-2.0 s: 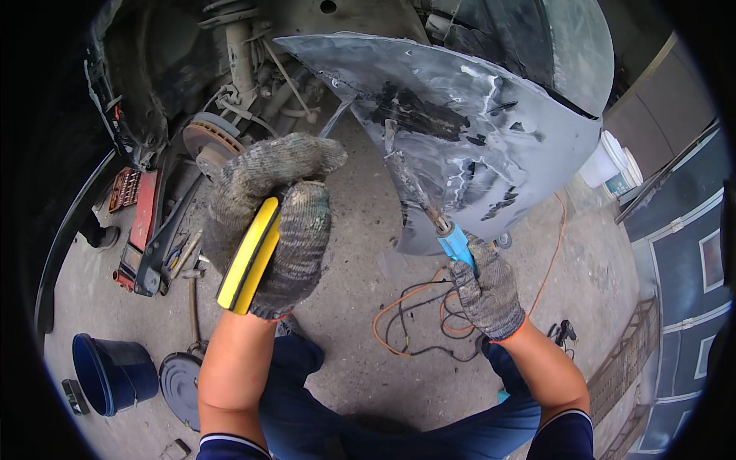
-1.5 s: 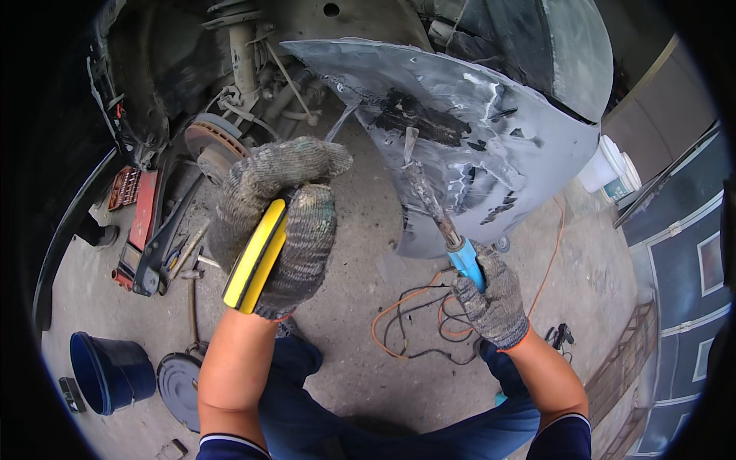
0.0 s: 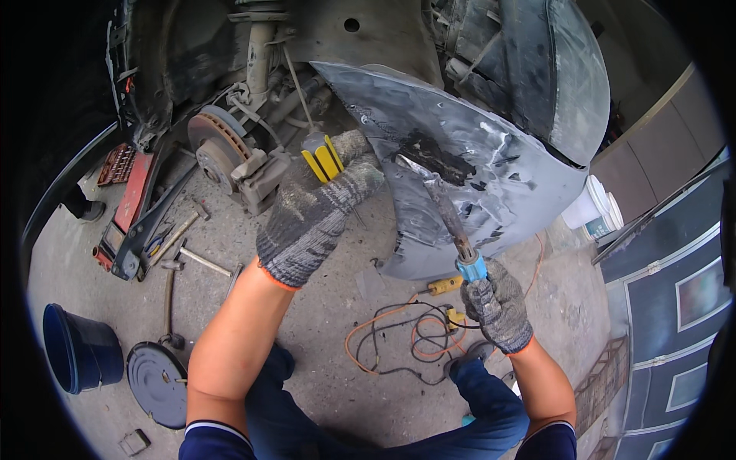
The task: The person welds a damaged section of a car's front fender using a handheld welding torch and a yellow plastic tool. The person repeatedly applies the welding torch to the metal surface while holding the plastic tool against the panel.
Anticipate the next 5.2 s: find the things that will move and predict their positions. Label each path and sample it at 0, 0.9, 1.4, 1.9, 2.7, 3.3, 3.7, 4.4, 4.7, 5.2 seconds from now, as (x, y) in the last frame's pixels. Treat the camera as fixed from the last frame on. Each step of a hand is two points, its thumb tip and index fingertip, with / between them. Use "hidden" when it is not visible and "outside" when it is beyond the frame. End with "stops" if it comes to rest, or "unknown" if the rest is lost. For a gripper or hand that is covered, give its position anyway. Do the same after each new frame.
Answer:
blue-handled welding iron: (461, 244) (457, 251) (457, 252) (458, 250) (447, 254) (435, 253) (431, 257) (441, 262) (427, 252) (430, 253)
right hand: (469, 281)/(467, 271) (464, 290)/(459, 284) (464, 292)/(459, 284) (463, 290)/(459, 286) (449, 293)/(444, 295) (438, 293)/(431, 297) (432, 294)/(423, 296) (439, 300)/(428, 288) (428, 294)/(424, 283) (429, 294)/(427, 284)

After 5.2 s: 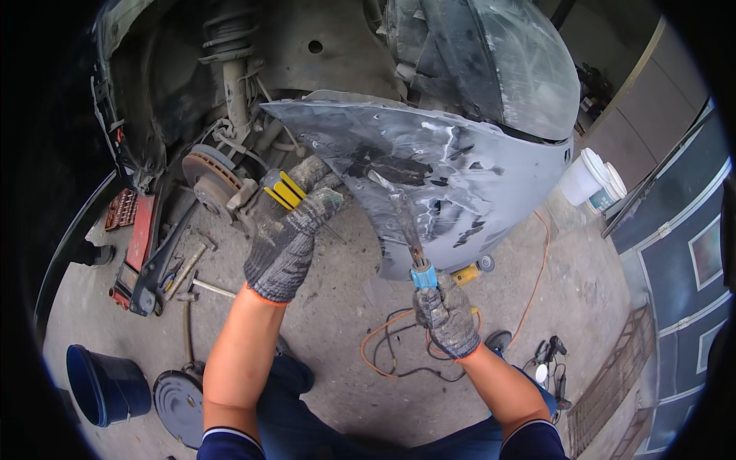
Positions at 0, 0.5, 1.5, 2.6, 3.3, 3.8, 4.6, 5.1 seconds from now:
yellow and black screwdriver: (297, 205) (296, 204) (236, 241) (351, 277) (353, 265) (345, 251) (341, 240) (337, 241)
blue-handled welding iron: (416, 252) (427, 253) (463, 280) (434, 268) (434, 273) (413, 267) (402, 256) (405, 254)
left hand: (329, 196)/(326, 165) (328, 197)/(322, 165) (233, 210)/(254, 182) (375, 290)/(346, 240) (379, 272)/(351, 231) (372, 255)/(342, 209) (361, 250)/(332, 202) (355, 248)/(328, 201)
right hand: (420, 292)/(419, 282) (430, 290)/(427, 287) (465, 315)/(455, 310) (444, 302)/(433, 296) (444, 304)/(437, 306) (427, 302)/(423, 294) (415, 291)/(413, 291) (417, 287)/(417, 275)

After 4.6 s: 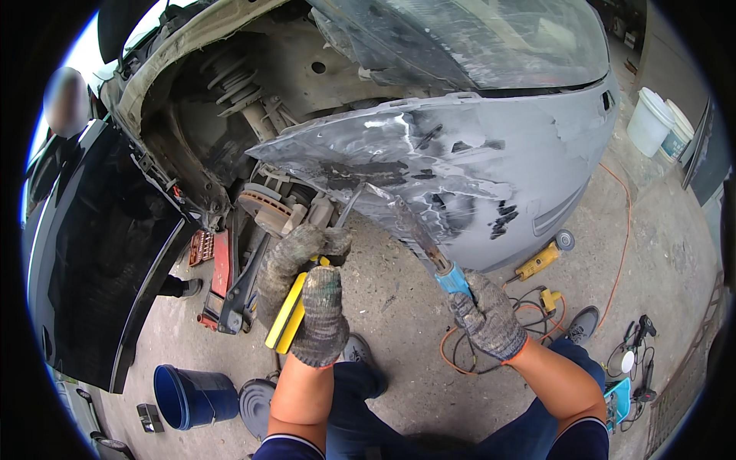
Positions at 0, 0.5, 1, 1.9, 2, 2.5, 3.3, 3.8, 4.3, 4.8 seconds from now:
yellow and black screwdriver: (313, 268) (314, 268) (314, 267) (299, 271) (301, 267) (303, 266) (300, 262) (296, 270) (302, 275) (309, 276)
left hand: (328, 276)/(306, 233) (327, 273)/(306, 231) (327, 274)/(306, 231) (312, 282)/(290, 236) (315, 274)/(293, 230) (314, 271)/(293, 229) (309, 270)/(290, 228) (303, 276)/(288, 233) (316, 284)/(295, 237) (326, 285)/(301, 238)
right hand: (453, 295)/(455, 293) (456, 290)/(459, 276) (458, 290)/(463, 272) (452, 292)/(454, 283) (451, 289)/(454, 282) (453, 286)/(458, 272) (450, 288)/(454, 274) (448, 286)/(453, 268) (455, 286)/(461, 270) (459, 287)/(463, 269)

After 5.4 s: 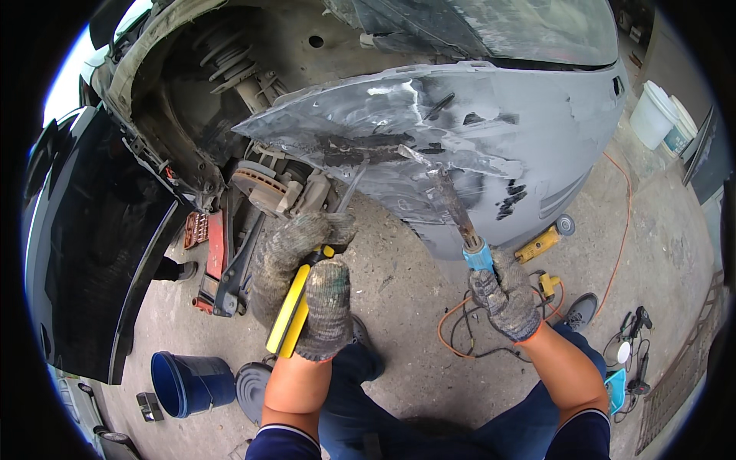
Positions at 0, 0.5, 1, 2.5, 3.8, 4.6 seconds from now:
yellow and black screwdriver: (314, 260) (332, 260) (343, 263) (384, 248) (387, 244) (381, 248)
blue-handled welding iron: (469, 236) (471, 239) (473, 240) (512, 233) (511, 238) (507, 239)
left hand: (337, 268)/(308, 220) (361, 257)/(344, 227) (370, 258)/(361, 233) (396, 245)/(379, 209) (401, 243)/(387, 209) (393, 245)/(382, 213)
right hand: (474, 272)/(474, 270) (475, 276)/(478, 276) (476, 278)/(479, 274) (512, 262)/(498, 246) (511, 267)/(498, 254) (509, 271)/(500, 260)

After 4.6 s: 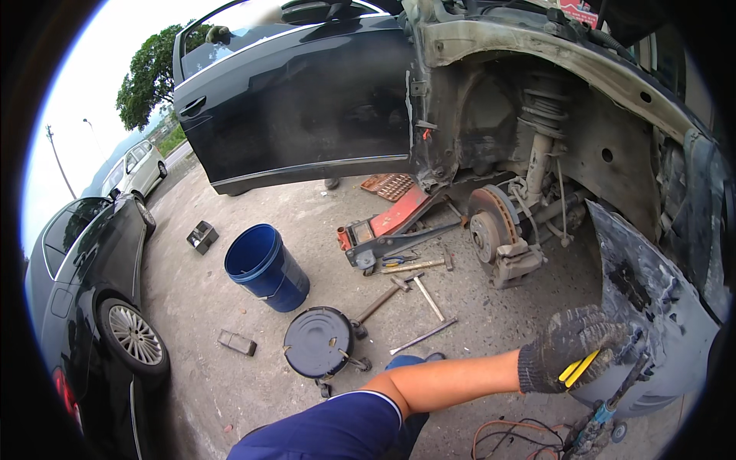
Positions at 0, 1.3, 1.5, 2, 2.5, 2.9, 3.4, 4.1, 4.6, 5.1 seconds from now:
yellow and black screwdriver: (600, 348) (595, 350) (595, 351) (597, 346) (586, 348) (581, 340) (582, 342) (577, 345) (577, 333) (576, 332)
blue-handled welding iron: (613, 400) (611, 404) (614, 404) (619, 397) (611, 405) (603, 401) (600, 403) (597, 387) (592, 370) (596, 373)
left hand: (602, 352)/(621, 332) (600, 353)/(622, 330) (600, 354)/(620, 329) (601, 350)/(617, 330) (591, 357)/(610, 333) (589, 349)/(603, 330) (593, 350)/(603, 333) (585, 354)/(597, 331) (586, 341)/(594, 321) (587, 339)/(594, 320)
right hand: (596, 421)/(596, 411) (595, 423)/(598, 411) (595, 424)/(598, 411) (597, 421)/(592, 420) (594, 424)/(593, 415) (586, 422)/(584, 417) (585, 425)/(586, 415) (587, 409)/(582, 409) (582, 394)/(581, 392) (584, 398)/(584, 394)

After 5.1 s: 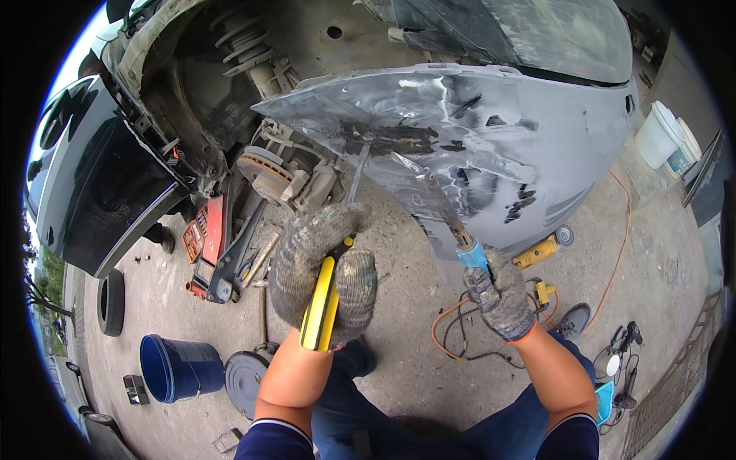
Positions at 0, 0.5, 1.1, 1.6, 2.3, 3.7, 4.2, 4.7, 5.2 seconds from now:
yellow and black screwdriver: (336, 253) (335, 253) (336, 250) (336, 250) (336, 254) (314, 231) (311, 230) (317, 231) (320, 232)
blue-handled welding iron: (462, 236) (453, 235) (459, 234) (459, 237) (456, 235) (465, 205) (470, 207) stops
left hand: (364, 245)/(352, 220) (364, 246)/(350, 222) (364, 245)/(349, 218) (364, 245)/(348, 217) (364, 249)/(348, 222) (344, 227)/(329, 201) (339, 228)/(328, 199) (347, 230)/(335, 200) (350, 229)/(338, 200)
right hand: (468, 270)/(470, 261) (461, 271)/(461, 255) (465, 268)/(465, 263) (464, 273)/(465, 269) (463, 272)/(465, 266) (474, 247)/(477, 234) (475, 248)/(479, 232) (472, 247)/(474, 236) (470, 252)/(476, 232)

